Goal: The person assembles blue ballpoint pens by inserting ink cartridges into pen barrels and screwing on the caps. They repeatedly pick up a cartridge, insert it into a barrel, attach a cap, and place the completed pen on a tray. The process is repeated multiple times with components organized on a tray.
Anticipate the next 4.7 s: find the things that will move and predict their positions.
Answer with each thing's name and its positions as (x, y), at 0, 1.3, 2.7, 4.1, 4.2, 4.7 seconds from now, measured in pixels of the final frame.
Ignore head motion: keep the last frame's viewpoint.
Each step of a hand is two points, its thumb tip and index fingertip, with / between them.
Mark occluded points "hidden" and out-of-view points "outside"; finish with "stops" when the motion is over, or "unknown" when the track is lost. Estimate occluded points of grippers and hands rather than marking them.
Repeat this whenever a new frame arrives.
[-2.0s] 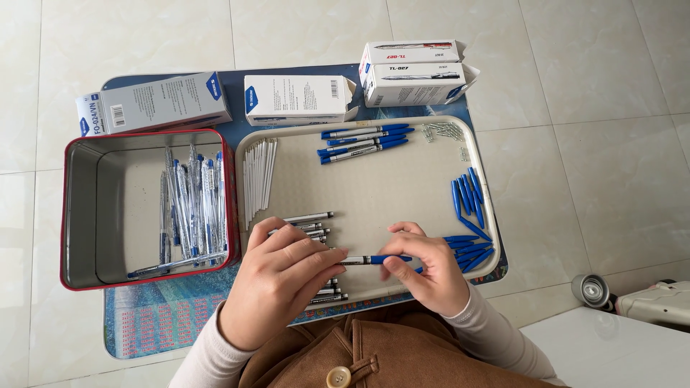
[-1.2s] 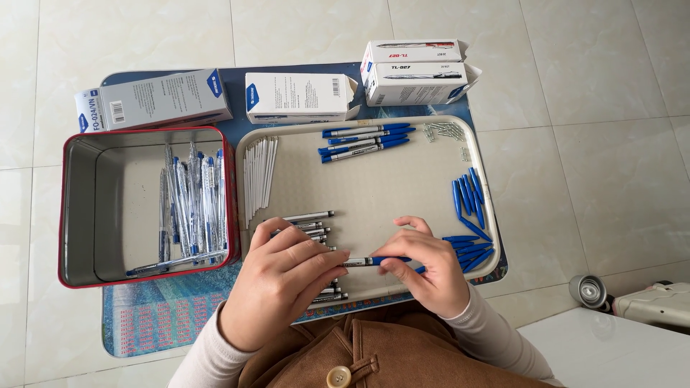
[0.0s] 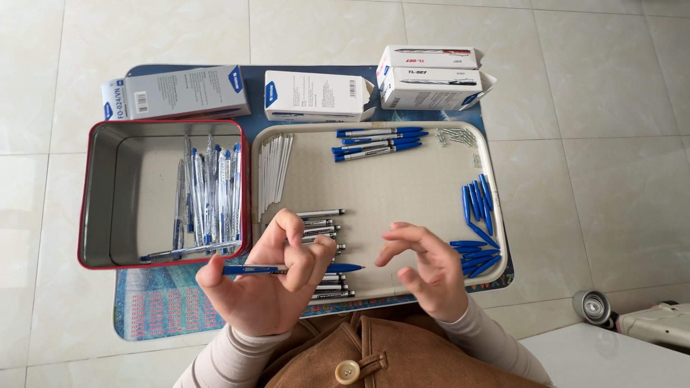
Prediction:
assembled blue and silver pen: (289, 269) (353, 217) hidden (414, 112) stops
white ink cartridge: hidden hidden (306, 180) (347, 222) (346, 221) (344, 227)
left hand: (223, 259)/(290, 251) (230, 281)/(275, 233) (209, 283)/(267, 248) (314, 229)/(326, 230) (312, 228)/(324, 228) (311, 234)/(323, 234)
right hand: (400, 271)/(385, 237) (360, 222)/(349, 214) (301, 136)/(311, 153) (501, 161)/(499, 165) stops

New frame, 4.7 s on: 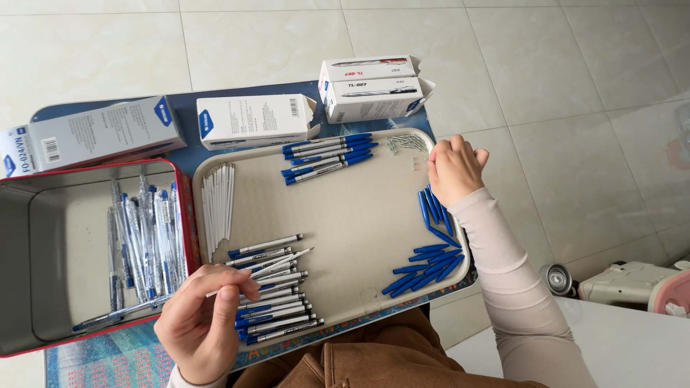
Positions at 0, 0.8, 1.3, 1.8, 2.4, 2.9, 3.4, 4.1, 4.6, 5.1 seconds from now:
silver pen barrel with blue clicker: (266, 246) (266, 246) (266, 246) (266, 246) (266, 246) (266, 246) (266, 246) (301, 218) (309, 244) (339, 270)
white ink cartridge: (270, 267) (321, 279) (323, 276) (335, 278) (326, 278) (339, 278) (342, 279) (351, 246) (349, 245) hidden
blue pen grip cap: hidden hidden hidden hidden (397, 259) (389, 272) (379, 265) (395, 248) (393, 247) (378, 266)
small metal spring: hidden (364, 261) (363, 260) (361, 273) (356, 274) (364, 273) hidden hidden hidden hidden
left hand: (232, 283)/(248, 279) (261, 304)/(287, 296) (264, 301)/(288, 293) (316, 288)/(319, 278) (300, 281)/(306, 282) (315, 281)/(315, 279) (328, 342)/(321, 254) (295, 220)/(291, 222) (284, 241)/(298, 245) (330, 272)/(330, 267)
right hand: (436, 164)/(434, 164) (375, 258)/(369, 257) (374, 258)/(368, 258) (373, 282)/(369, 270) (394, 258)/(397, 260) (381, 268)/(384, 269) (372, 274)/(370, 266) (386, 255)/(382, 246) (383, 253)/(379, 243) (364, 275)/(365, 262)

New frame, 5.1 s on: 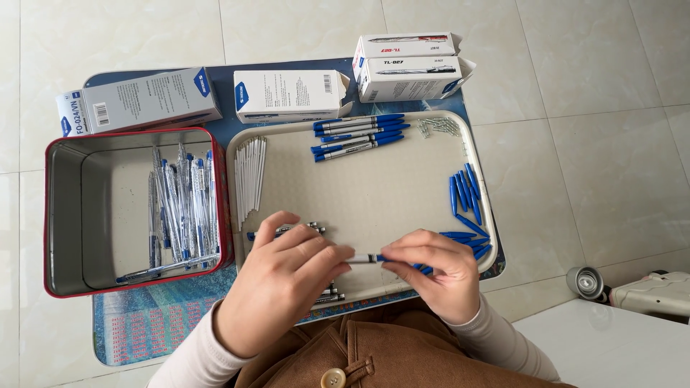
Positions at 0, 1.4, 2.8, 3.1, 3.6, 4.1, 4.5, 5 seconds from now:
silver pen barrel with blue clicker: (356, 259) (356, 265) (337, 282) (290, 299) (224, 286) (220, 287) (253, 313) (353, 117)
blue pen grip cap: (397, 259) (401, 263) (390, 264) (362, 286) (328, 275) (328, 272) hidden hidden
left hand: (347, 260)/(347, 256) (342, 265)/(346, 262) (322, 351)/(336, 279) (237, 297)/(319, 300) (135, 295)/(256, 254) (162, 282)/(245, 254) (214, 327)/(264, 319) (175, 317)/(197, 259)
right hand: (382, 266)/(384, 253) (391, 267)/(385, 264) (381, 274)/(374, 268) (357, 304)/(351, 276) (411, 271)/(380, 241) (428, 258)/(385, 239) (314, 285)/(307, 261) (389, 114)/(379, 109)

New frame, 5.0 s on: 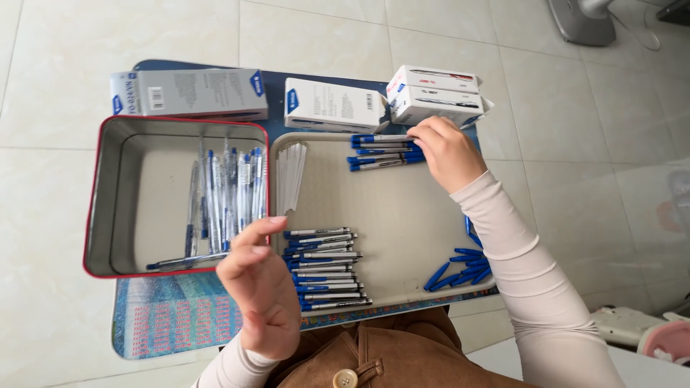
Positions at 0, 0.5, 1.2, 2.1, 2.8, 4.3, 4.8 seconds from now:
white ink cartridge: hidden hidden (301, 193) hidden (397, 260) (420, 262) (422, 261)
left hand: (250, 310)/(268, 255) (244, 311)/(269, 261) (254, 298)/(273, 261) (383, 277)/(389, 267) (377, 262)/(380, 257) (406, 279)/(408, 277) (404, 279)/(407, 276)
right hand: (418, 140)/(410, 134) (404, 144)/(398, 136) (307, 174)/(306, 185) (397, 260)/(393, 261) (484, 177)/(489, 181) (445, 235)/(440, 228) (446, 237)/(442, 231)

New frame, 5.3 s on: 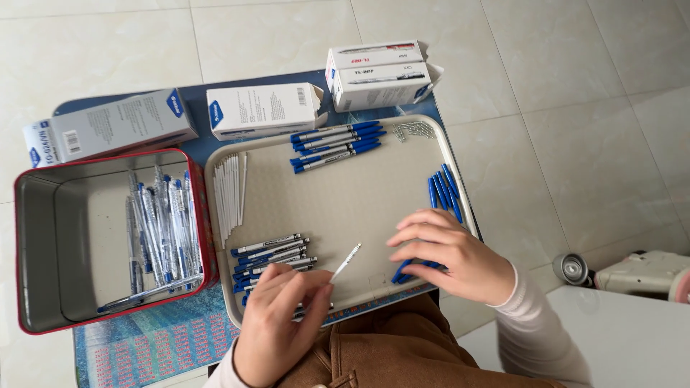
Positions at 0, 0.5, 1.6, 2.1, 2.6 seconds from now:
white ink cartridge: (341, 267) (329, 269) (331, 270) (385, 220) (372, 249)
blue pen grip cap: hidden (375, 251) (360, 260) (375, 237) (370, 249)
left hand: (325, 286)/(329, 286) (308, 279)/(314, 279) (295, 284)/(310, 274) unknown
right hand: (402, 269)/(394, 261) (381, 254)/(382, 249) (369, 257)/(365, 259) (375, 244)/(376, 235) (370, 254)/(371, 246)

